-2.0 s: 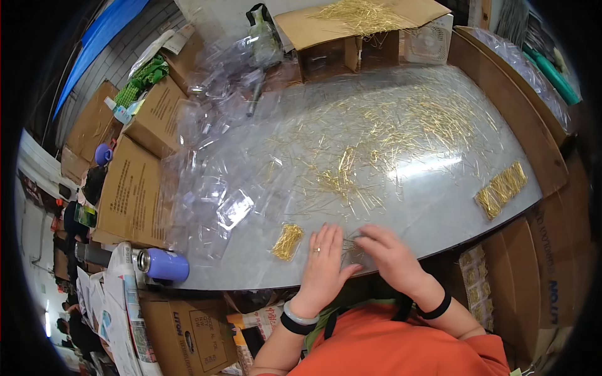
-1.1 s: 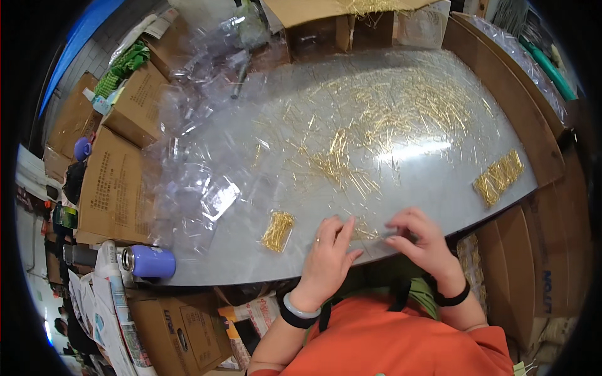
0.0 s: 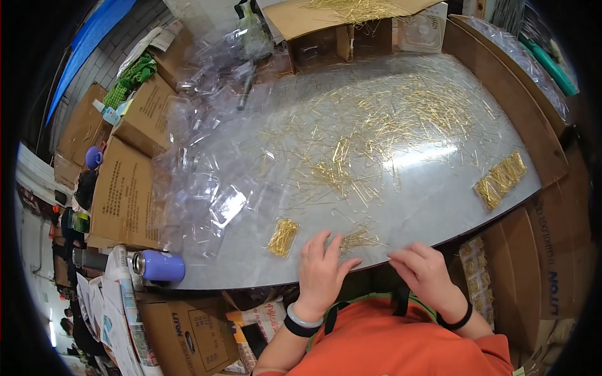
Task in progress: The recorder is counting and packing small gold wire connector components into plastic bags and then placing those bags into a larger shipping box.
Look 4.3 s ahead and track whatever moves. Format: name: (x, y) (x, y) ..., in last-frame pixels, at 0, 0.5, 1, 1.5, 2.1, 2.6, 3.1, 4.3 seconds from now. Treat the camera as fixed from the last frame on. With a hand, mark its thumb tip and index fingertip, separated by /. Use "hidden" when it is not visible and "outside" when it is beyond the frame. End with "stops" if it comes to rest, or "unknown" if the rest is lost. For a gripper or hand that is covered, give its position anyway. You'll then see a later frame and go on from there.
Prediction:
left hand: (352, 259)/(338, 235) (347, 250)/(345, 238) (362, 249)/(353, 217) (357, 252)/(346, 216) (351, 258)/(342, 230) (359, 249)/(358, 230) (361, 251)/(363, 236) (359, 248)/(363, 226)
right hand: (391, 267)/(391, 257) (374, 241)/(373, 221) (383, 247)/(374, 235) (371, 253)/(361, 222) (368, 252)/(364, 233) (371, 244)/(369, 232) (361, 197)/(390, 170) (366, 191)/(350, 186)

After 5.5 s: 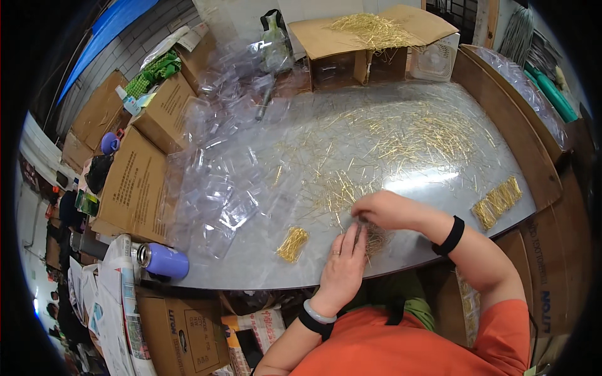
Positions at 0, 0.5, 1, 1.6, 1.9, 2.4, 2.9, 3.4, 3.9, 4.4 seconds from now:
right hand: (366, 221)/(353, 216) (381, 201)/(370, 193) (377, 197)/(372, 186) (380, 214)/(367, 211) (376, 206)/(377, 199) (376, 208)/(371, 201) (376, 229)/(367, 221) (393, 194)/(395, 189) (388, 217)/(388, 216) (377, 224)/(375, 221)

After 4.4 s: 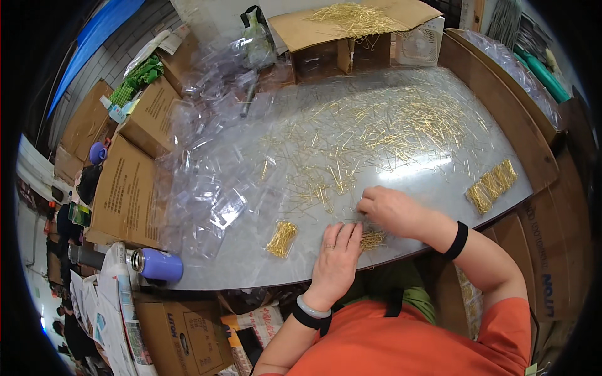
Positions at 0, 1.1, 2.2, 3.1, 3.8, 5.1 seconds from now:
bunch of gold wire pins: (371, 240) (360, 236) (359, 231) (367, 239) (385, 241) (354, 239)
left hand: (358, 251)/(359, 226) (353, 253)/(342, 222) (347, 251)/(340, 222) (364, 256)/(357, 225) (378, 257)/(367, 227) (362, 246)/(357, 224)
right hand: (368, 214)/(366, 211) (366, 256)/(371, 218) (382, 247)/(372, 230) (382, 254)/(373, 234) (392, 252)/(396, 216) (357, 266)/(350, 213)

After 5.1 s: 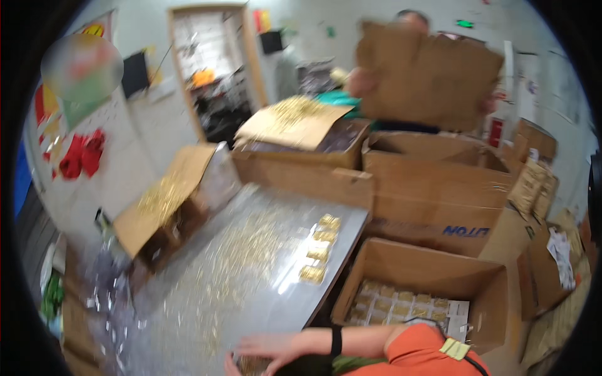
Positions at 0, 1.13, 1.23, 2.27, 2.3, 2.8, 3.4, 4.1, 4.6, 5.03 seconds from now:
bunch of gold wire pins: (251, 364) (265, 356) (261, 357) hidden hidden hidden (262, 371) (261, 361) (268, 350) (264, 358)
left hand: (258, 365)/(243, 354) (269, 366)/(251, 354) (268, 367)/(247, 355) (258, 367)/(247, 357) (259, 363)/(248, 352) (255, 368)/(244, 365) (256, 368)/(247, 361) (268, 371)/(242, 360) (278, 362)/(252, 345) (272, 367)/(246, 348)
right hand: outside/(237, 350) (252, 346)/(242, 331) (262, 353)/(248, 337) (266, 366)/(250, 356) (268, 363)/(253, 352) (257, 367)/(247, 362) (264, 370)/(250, 360) (272, 360)/(252, 352) (280, 354)/(253, 334) (271, 367)/(246, 343)

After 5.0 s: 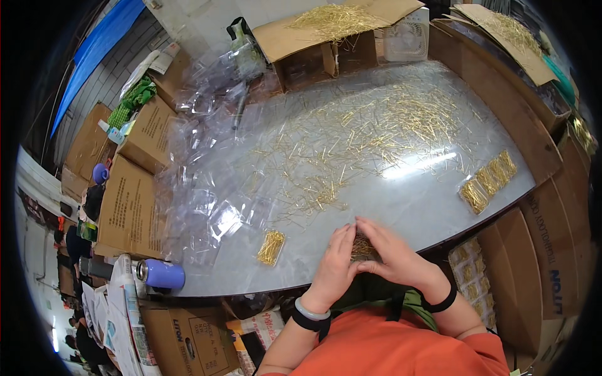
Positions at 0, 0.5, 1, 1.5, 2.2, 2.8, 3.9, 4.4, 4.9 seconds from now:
bunch of gold wire pins: (362, 248) (356, 249) (350, 251) (354, 248) (358, 243) (369, 242) (371, 242) (363, 248) (352, 248)
left hand: (358, 261)/(352, 225) (355, 256)/(355, 230) (347, 272)/(338, 240) (345, 253)/(340, 247) (356, 252)/(350, 236) (357, 254)/(354, 230) (365, 255)/(357, 227) (356, 255)/(351, 223) (315, 260)/(313, 232)
right hand: (361, 263)/(360, 221) (368, 254)/(361, 227) (375, 256)/(360, 234) (367, 260)/(359, 233) (369, 255)/(363, 232) (384, 261)/(373, 221) (377, 259)/(375, 230) (370, 255)/(362, 230) (373, 250)/(357, 231)

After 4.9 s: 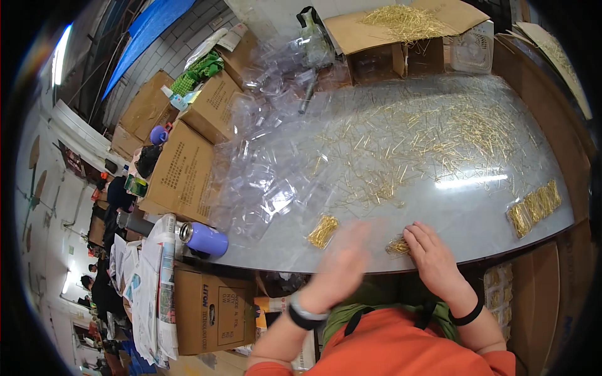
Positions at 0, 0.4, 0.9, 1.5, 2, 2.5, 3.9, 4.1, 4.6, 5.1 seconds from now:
bunch of gold wire pins: (400, 246) (400, 244) (401, 244) (382, 269) (385, 257) (405, 247) (398, 254) stops
clear plastic blister tray: hidden (289, 196) (278, 196) (383, 288) (387, 254) (405, 247) (399, 253) stops
left hand: (364, 251)/(367, 224) (300, 205)/(300, 212) (274, 198)/(279, 199) (363, 284)/(366, 286) (372, 250)/(372, 248) (400, 265)/(392, 231) (400, 269)/(395, 238) stops
right hand: (418, 252)/(408, 231) (417, 250)/(409, 228) (416, 251)/(409, 230) (404, 273)/(389, 255) (398, 264)/(388, 245) (419, 259)/(422, 232) (418, 246)/(419, 242) (420, 241)/(422, 238) (413, 243)/(415, 236) (409, 250)/(410, 233)

